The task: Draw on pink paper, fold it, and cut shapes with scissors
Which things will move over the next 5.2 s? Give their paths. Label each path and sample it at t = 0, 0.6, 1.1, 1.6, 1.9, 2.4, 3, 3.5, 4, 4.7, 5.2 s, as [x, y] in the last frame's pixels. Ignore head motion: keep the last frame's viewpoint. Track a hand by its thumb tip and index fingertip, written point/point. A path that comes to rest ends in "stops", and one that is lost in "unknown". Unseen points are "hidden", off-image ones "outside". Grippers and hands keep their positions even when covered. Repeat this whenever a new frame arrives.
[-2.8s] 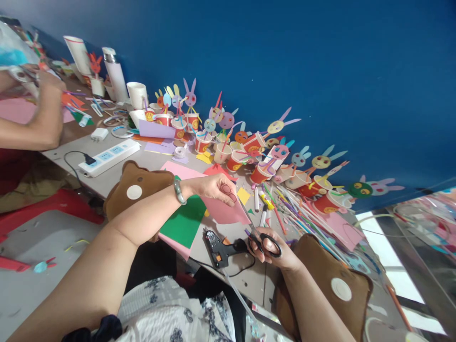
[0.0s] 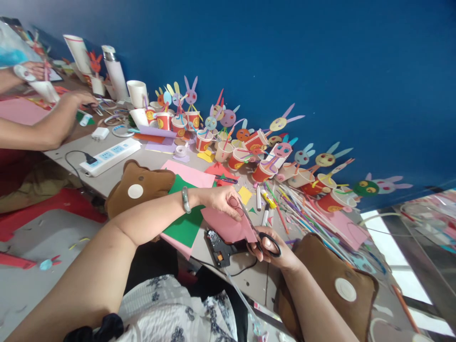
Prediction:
black-handled scissors: [256, 235] [257, 235] [257, 235] [257, 234] [257, 234] [260, 229] [275, 214] [292, 210] [296, 211] [283, 214] [270, 217]
pink paper sheet: [227, 224] [227, 224] [226, 225] [226, 225] [228, 226] [229, 221] [245, 210] [258, 208] [266, 212] [258, 206] [258, 206]
pink paper strip with drawn circles: hidden hidden [250, 232] [250, 230] [250, 229] [250, 221] [255, 194] [246, 180] [244, 176] [250, 208] [245, 206]
left hand: [244, 228]/[239, 219] [243, 226]/[239, 219] [246, 226]/[241, 221] [246, 227]/[241, 220] [245, 227]/[244, 220] [246, 217]/[239, 211] [250, 189]/[242, 199] [241, 175]/[235, 187] [239, 173]/[234, 185] [248, 209]/[237, 209] [249, 210]/[241, 210]
right hand: [264, 239]/[253, 247] [262, 238]/[255, 247] [262, 238]/[253, 247] [262, 236]/[254, 246] [262, 235]/[255, 246] [266, 233]/[260, 245] [254, 221]/[261, 220] [271, 211]/[280, 212] [277, 211]/[287, 213] [261, 214]/[269, 215] [251, 221]/[257, 220]

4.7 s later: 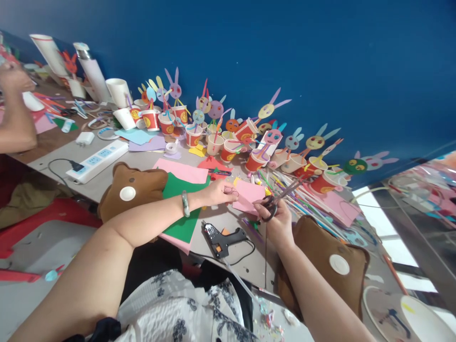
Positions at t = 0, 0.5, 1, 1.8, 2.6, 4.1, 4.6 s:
black-handled scissors: [276, 200] [264, 204] [269, 204] [253, 206] [250, 210] stops
pink paper strip with drawn circles: [244, 198] [240, 196] [245, 208] [240, 171] [244, 180] [245, 185] [245, 185]
left hand: [242, 199]/[231, 201] [243, 200]/[236, 201] [246, 212]/[236, 214] [235, 178]/[229, 183] [236, 187]/[231, 189] [239, 192]/[233, 195] [238, 192]/[234, 194]
right hand: [255, 203]/[264, 203] [246, 211]/[253, 209] [248, 208]/[258, 205] [243, 213]/[252, 216] [239, 220]/[254, 221] stops

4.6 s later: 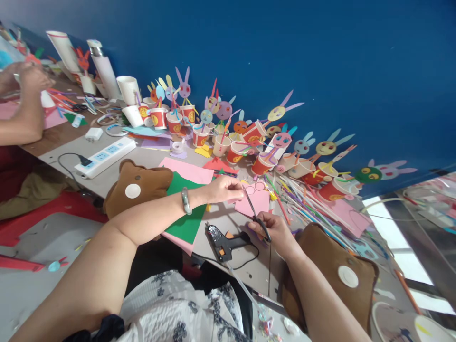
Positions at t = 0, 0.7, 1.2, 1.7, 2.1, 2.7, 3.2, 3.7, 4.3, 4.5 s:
black-handled scissors: [256, 216] [253, 219] [253, 220] [268, 208] [267, 210] [266, 209] [265, 209] [270, 208] [276, 209] [275, 209]
pink paper strip with drawn circles: [252, 188] [248, 188] [247, 189] [240, 206] [236, 214] [229, 219] [232, 214] [251, 213] [254, 213] [251, 207]
small plain pink paper scrap: hidden [229, 205] [229, 204] [220, 211] hidden hidden hidden [215, 219] stops
left hand: [245, 195]/[240, 197] [237, 202]/[247, 197] [237, 203]/[246, 198] [221, 210]/[234, 213] [221, 217]/[231, 223] [215, 220]/[225, 224] [220, 215]/[228, 219] [239, 216]/[246, 221] [253, 220]/[245, 216] [251, 210]/[242, 212]
right hand: [245, 224]/[260, 229] [247, 226]/[261, 232] [247, 228]/[263, 232] [257, 212]/[264, 224] [256, 213]/[263, 224] [254, 213]/[262, 223] [254, 213]/[262, 225] [252, 214]/[261, 213] [256, 212]/[263, 212] [257, 212]/[263, 213]

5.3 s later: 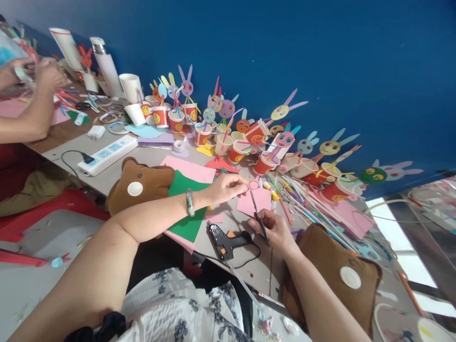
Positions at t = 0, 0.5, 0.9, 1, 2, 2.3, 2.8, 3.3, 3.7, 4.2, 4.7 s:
black-handled scissors: [257, 215] [258, 215] [257, 215] [257, 215] [257, 214] [257, 214] [267, 209] [266, 211] [272, 208] [256, 187] [258, 194]
pink paper strip with drawn circles: [252, 184] [253, 189] [254, 190] [254, 190] [253, 190] [252, 188] [244, 200] [245, 207] [242, 201] [243, 186] [245, 189]
left hand: [249, 187]/[245, 192] [250, 192]/[247, 196] [250, 193]/[248, 197] [249, 192]/[248, 196] [249, 192]/[247, 196] [249, 193]/[246, 196] [252, 202]/[244, 204] [249, 212]/[241, 211] [246, 204]/[238, 204] [242, 192]/[234, 192] [241, 201]/[236, 201]
right hand: [245, 223]/[260, 225] [247, 221]/[260, 226] [247, 221]/[260, 227] [247, 220]/[260, 226] [248, 220]/[260, 227] [248, 218]/[261, 228] [252, 215]/[262, 218] [248, 219]/[257, 216] [256, 207]/[266, 209] [240, 191]/[250, 191] [241, 196]/[251, 195]

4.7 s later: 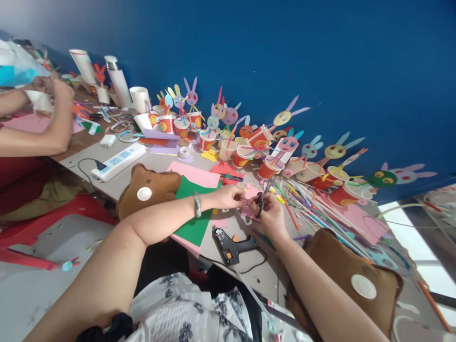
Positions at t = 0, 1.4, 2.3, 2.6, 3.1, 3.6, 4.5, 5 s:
black-handled scissors: [262, 199] [270, 194] [253, 200] stops
pink paper strip with drawn circles: [249, 194] [251, 194] [248, 183] stops
left hand: [246, 205]/[240, 205] [255, 196]/[247, 200] [249, 183]/[245, 186] [249, 185]/[244, 187] [253, 183]/[246, 188] stops
right hand: [246, 201]/[255, 200] [252, 197]/[259, 200] [242, 205]/[248, 208] [242, 205]/[248, 209] [243, 204]/[249, 210] [242, 204]/[250, 211] stops

